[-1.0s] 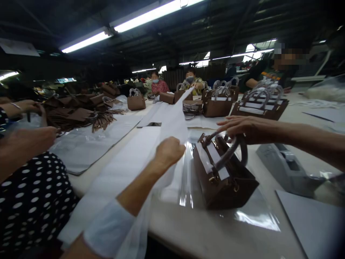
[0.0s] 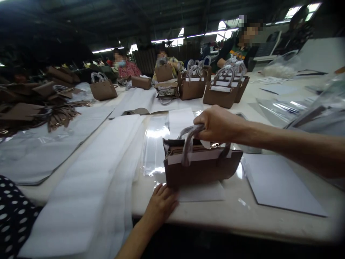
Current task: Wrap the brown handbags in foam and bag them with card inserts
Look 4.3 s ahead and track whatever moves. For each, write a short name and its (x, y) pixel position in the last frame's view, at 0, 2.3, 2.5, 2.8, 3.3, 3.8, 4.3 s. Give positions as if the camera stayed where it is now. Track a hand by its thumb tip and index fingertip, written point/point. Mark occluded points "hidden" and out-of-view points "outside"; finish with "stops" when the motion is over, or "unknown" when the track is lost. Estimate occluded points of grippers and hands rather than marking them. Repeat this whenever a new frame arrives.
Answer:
brown handbag: (201, 164) (206, 161) (206, 161) (206, 161) (215, 153) (216, 151) (206, 154)
white foam sheet: (189, 144) (185, 99) (191, 103) (195, 122) (199, 121) (199, 125) (198, 133)
right hand: (196, 130)/(203, 132) (186, 82)/(191, 83) (194, 88)/(191, 93) (198, 116)/(195, 119) (205, 117)/(197, 120) (201, 120)/(197, 122) (215, 136)/(213, 115)

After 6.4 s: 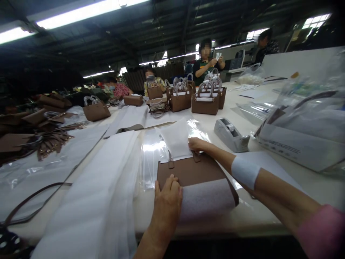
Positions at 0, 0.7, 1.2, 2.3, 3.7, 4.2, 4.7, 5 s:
brown handbag: (194, 183) (194, 173) (197, 171) (205, 174) (196, 173) (194, 173) (191, 173) (189, 180)
white foam sheet: (199, 196) (187, 188) (189, 162) (197, 168) (198, 170) (197, 170) (196, 171) (194, 174)
clear tape piece: hidden hidden hidden hidden hidden hidden (248, 144) (236, 158)
left hand: (178, 188)/(182, 186) (191, 131)/(181, 133) (199, 174)/(204, 163) (208, 173)/(212, 164) (221, 200)/(221, 187) unknown
right hand: (186, 140)/(187, 136) (208, 214)/(189, 187) (205, 204)/(196, 191) (219, 182)/(223, 179) (243, 139)/(239, 136) unknown

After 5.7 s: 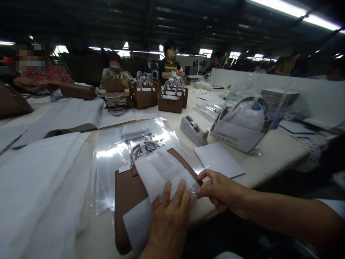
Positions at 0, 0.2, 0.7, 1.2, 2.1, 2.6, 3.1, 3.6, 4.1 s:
brown handbag: (156, 193) (158, 195) (158, 193) (162, 189) (162, 189) (143, 180) (162, 190) (167, 185) (164, 183)
white foam sheet: (162, 180) (163, 181) (161, 181) (161, 172) (162, 177) (146, 164) (165, 181) (164, 177) (161, 180)
left hand: (184, 205)/(189, 191) (183, 206)/(194, 192) (186, 214)/(199, 199) (131, 168)/(144, 151) (138, 182)/(137, 174) (144, 169)/(145, 164) (140, 237)/(133, 223) (141, 201)/(134, 206) (131, 195)/(131, 194)
right hand: (197, 193)/(198, 181) (200, 201)/(204, 192) (180, 164)/(170, 166) (164, 186)/(152, 178) unknown

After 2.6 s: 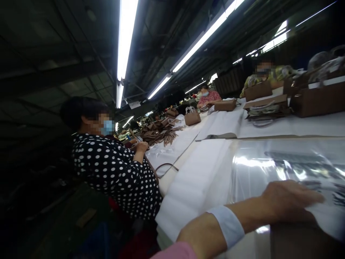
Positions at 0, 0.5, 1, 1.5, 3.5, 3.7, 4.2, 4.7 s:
brown handbag: (315, 230) outside outside outside outside outside outside outside
white foam sheet: (330, 212) outside outside outside outside outside outside outside
left hand: (323, 217)/(325, 210) outside outside/(306, 256) (297, 236)/(297, 234) outside outside outside outside

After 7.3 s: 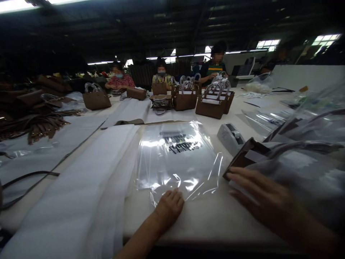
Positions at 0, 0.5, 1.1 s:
left hand: (179, 201)/(183, 201) (168, 186)/(169, 191) (174, 189)/(173, 186)
right hand: (237, 190)/(230, 176) (201, 185)/(197, 185) (195, 178)/(197, 180)

